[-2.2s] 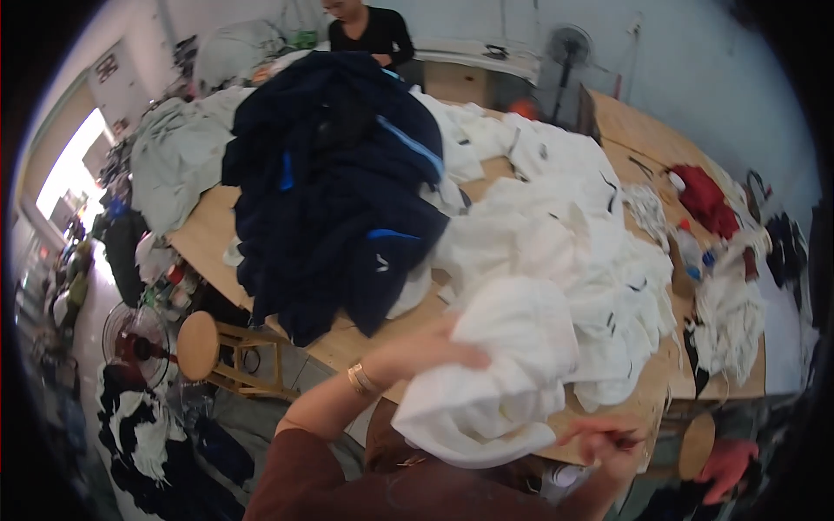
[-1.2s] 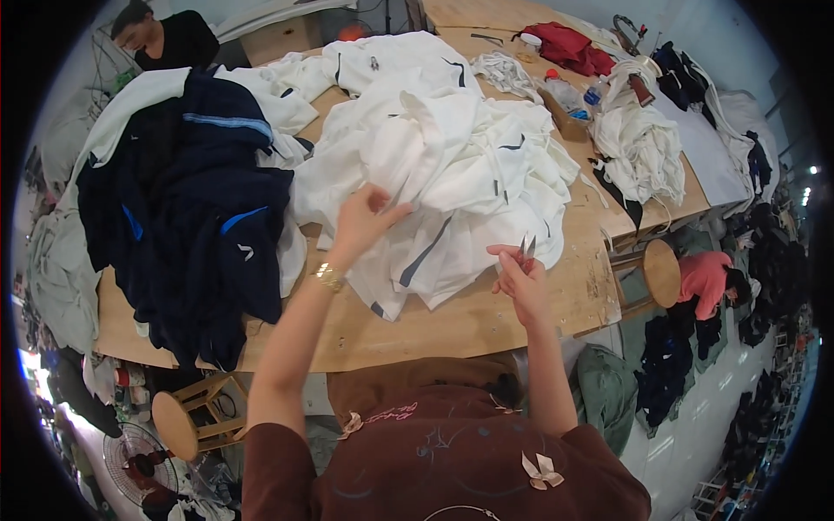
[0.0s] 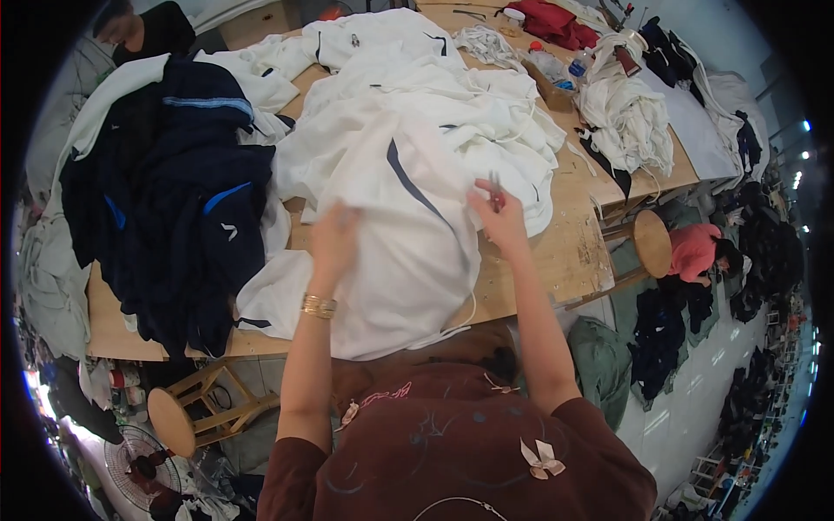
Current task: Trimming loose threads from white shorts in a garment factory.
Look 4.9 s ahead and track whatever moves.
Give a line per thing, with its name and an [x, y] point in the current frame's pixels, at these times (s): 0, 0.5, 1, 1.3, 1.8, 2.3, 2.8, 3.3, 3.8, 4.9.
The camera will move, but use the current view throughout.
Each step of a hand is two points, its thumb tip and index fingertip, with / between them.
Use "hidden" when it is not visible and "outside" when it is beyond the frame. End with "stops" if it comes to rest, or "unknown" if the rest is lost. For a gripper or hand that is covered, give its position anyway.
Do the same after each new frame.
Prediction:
white drawstring shorts with navy trim: [391, 247] [300, 228] [233, 162] [358, 227] [375, 264] [394, 261] [407, 230] [405, 223] [419, 227] [386, 258]
red-handled thread snips: [495, 193] [525, 257] [539, 210] [528, 221] [476, 245] [504, 245] [525, 215] [546, 185] [556, 198] [408, 229]
left hand: [354, 219]/[338, 204] [390, 236]/[363, 199] [134, 119]/[114, 96] [229, 257]/[220, 244] [313, 268]/[305, 266] [335, 234]/[329, 218] [313, 181]/[333, 188] [321, 187]/[325, 173] [380, 211]/[375, 188] [403, 245]/[398, 248]
right hand: [471, 195]/[476, 189] [508, 251]/[502, 252] [509, 196]/[501, 190] [506, 214]/[501, 212] [449, 250]/[452, 247] [472, 252]/[472, 249] [548, 185]/[532, 177] [530, 181]/[517, 177] [550, 188]/[541, 179] [413, 243]/[430, 228]

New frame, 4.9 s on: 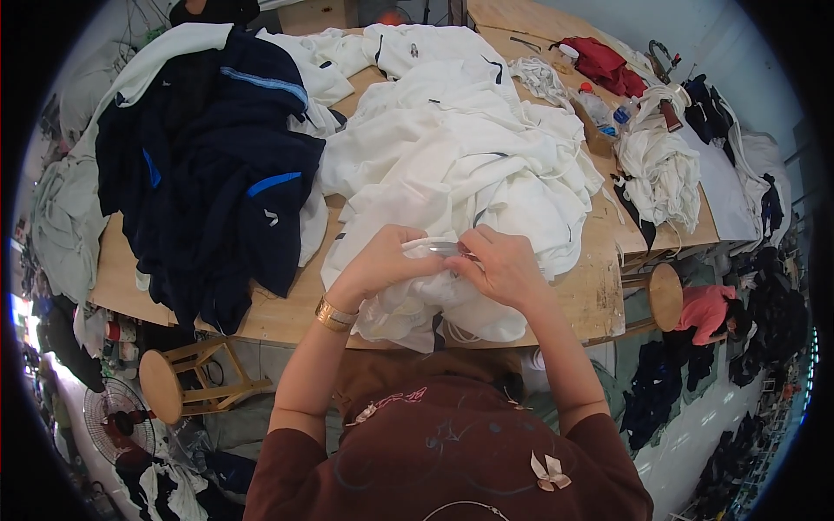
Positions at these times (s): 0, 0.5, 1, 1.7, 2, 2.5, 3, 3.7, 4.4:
white drawstring shorts with navy trim: [424, 274] [425, 273] [429, 275] [439, 275] [441, 276] [433, 280] [430, 282] [433, 281] [422, 277]
red-handled thread snips: [450, 249] [452, 248] [472, 234] [490, 239] [477, 243] [472, 233] [468, 243] [459, 256] [530, 259]
left hand: [443, 264]/[436, 265] [448, 269]/[437, 263] [450, 261]/[446, 247] [449, 250]/[438, 235] [441, 242]/[433, 233] [419, 251]/[428, 236] [427, 242]/[425, 243] [431, 245]/[428, 242] [357, 191]/[348, 190]
right hand: [453, 263]/[470, 252] [454, 263]/[470, 251] [449, 242]/[452, 235] [487, 241]/[489, 247] [468, 254]/[488, 254] [454, 249]/[457, 244] [452, 257]/[465, 256] [456, 268]/[482, 263] [507, 273]/[525, 258]

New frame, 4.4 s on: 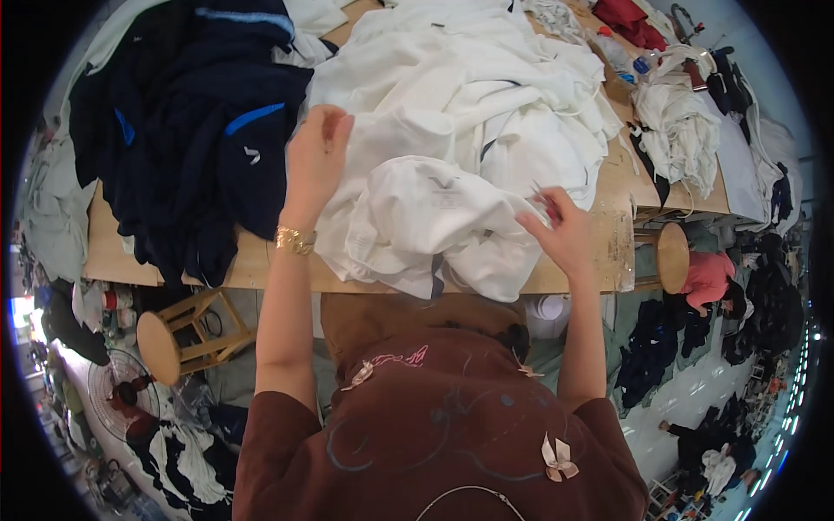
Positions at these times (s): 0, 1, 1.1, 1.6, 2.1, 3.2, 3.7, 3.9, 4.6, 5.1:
white drawstring shorts with navy trim: [424, 215] [379, 199] [376, 198] [371, 210] [373, 208] [414, 204] [374, 228] [385, 224] [372, 232] [386, 228]
red-handled thread snips: [545, 202] [491, 157] [463, 176] [428, 204] [434, 194] [547, 164] [489, 175] [468, 180] [427, 188] [516, 205]
left hand: [349, 119]/[339, 119] [336, 220]/[333, 184] [339, 218]/[325, 178] [317, 211]/[334, 183] [318, 214]/[331, 184] [308, 233]/[324, 215] [313, 262]/[294, 253] [359, 260]/[318, 228] [330, 234]/[344, 201] [462, 249]/[472, 239]
right hand: [519, 215]/[539, 199] [468, 154]/[468, 144] [445, 174]/[443, 155] [390, 216]/[389, 198] [411, 203]/[413, 213] [512, 157]/[517, 159] [380, 244]/[375, 231] [441, 184]/[430, 184] [398, 195]/[393, 206] [479, 224]/[487, 223]

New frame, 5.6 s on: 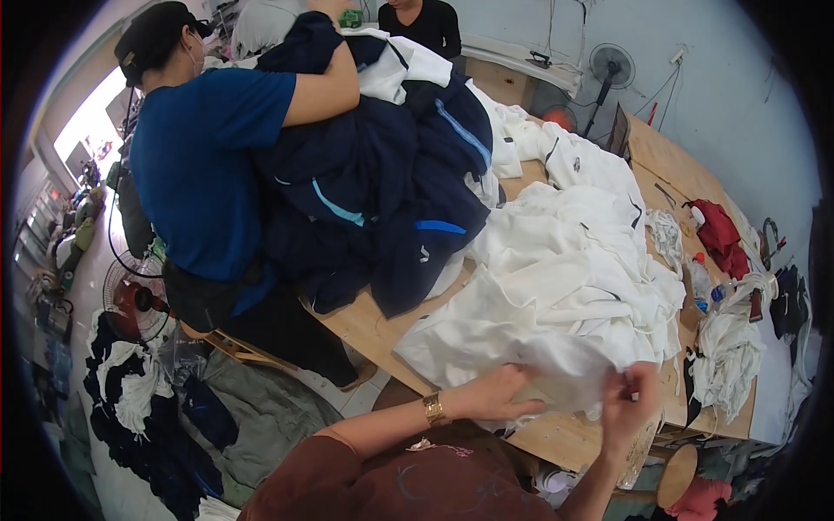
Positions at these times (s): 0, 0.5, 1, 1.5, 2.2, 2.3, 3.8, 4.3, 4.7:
white drawstring shorts with navy trim: [521, 358] [586, 377] [571, 314] [516, 343] [526, 343] [526, 344] [511, 356] stops
red-handled thread snips: [631, 388] [738, 407] [726, 315] [529, 337] [639, 315] [634, 307] [590, 362] stops
left hand: [539, 404]/[546, 375] [502, 387]/[504, 365] [460, 225]/[465, 212] [507, 302]/[504, 300] [502, 363]/[494, 355] [502, 369]/[495, 361] [561, 324]/[558, 315] [562, 303]/[554, 300] [556, 323]/[547, 306]
right hand: [618, 372]/[627, 378] [732, 381]/[741, 382] [715, 305]/[725, 289] [512, 336]/[522, 350] [614, 325]/[613, 319] [608, 315]/[605, 309] [586, 361]/[584, 360] stops

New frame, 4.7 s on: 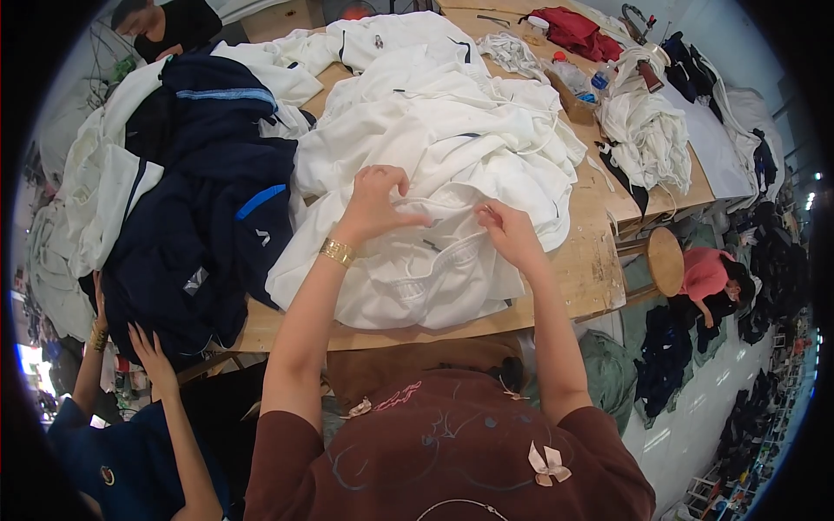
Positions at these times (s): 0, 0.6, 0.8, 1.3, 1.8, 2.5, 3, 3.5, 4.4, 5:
white drawstring shorts with navy trim: [404, 260] [412, 262] [426, 259] [472, 262] [157, 96] [157, 120] stops
white shorts with elastic waistband: hidden hidden hidden hidden [402, 204] [402, 204] [402, 204] [391, 190] [400, 311] [385, 281]
red-handled thread snips: [491, 215] [519, 222] [584, 219] [646, 264] [613, 247] [551, 251] [550, 238] [554, 239] [574, 235] [602, 243]
left hand: [419, 200]/[399, 190] [351, 241]/[334, 243] [322, 245]/[316, 249] [470, 259]/[438, 141] unknown
right hand: [485, 216]/[480, 211] [509, 219]/[505, 215] [563, 209]/[555, 207] [657, 243]/[637, 211] [623, 216]/[614, 202] [544, 236]/[539, 228] [546, 223]/[537, 217] [549, 224]/[540, 218] [559, 228]/[551, 220] [596, 218]/[588, 210]

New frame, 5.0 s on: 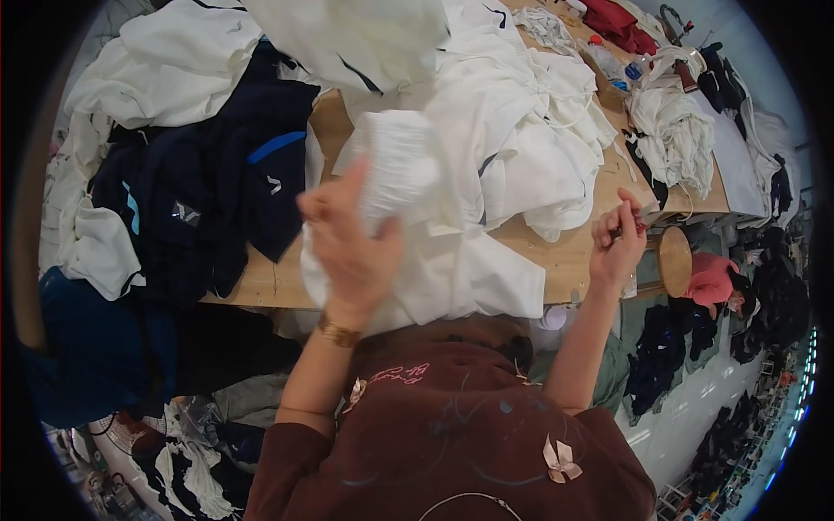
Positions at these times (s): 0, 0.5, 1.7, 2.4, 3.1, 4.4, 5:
white shorts with elastic waistband: [410, 234] [452, 255] [439, 238] [460, 271] stops
white shorts with navy stripe: hidden [366, 96] [366, 96] [440, 48] [611, 37] [496, 185] [518, 185]
red-handled thread snips: [628, 228] [550, 244] [508, 186] [602, 195] [778, 163] [607, 210] [625, 199]
left hand: [392, 216]/[375, 175] [428, 260]/[412, 262] [405, 214]/[388, 178] [567, 55]/[560, 50] [373, 30]/outside [416, 175]/[411, 186] [470, 239]/[456, 178]
right hand: [625, 201]/[618, 192] [520, 241]/[519, 232] [489, 192]/[487, 194] [571, 161]/[614, 141] [753, 126]/[759, 113] [589, 208]/[587, 206] [611, 201]/[601, 182]

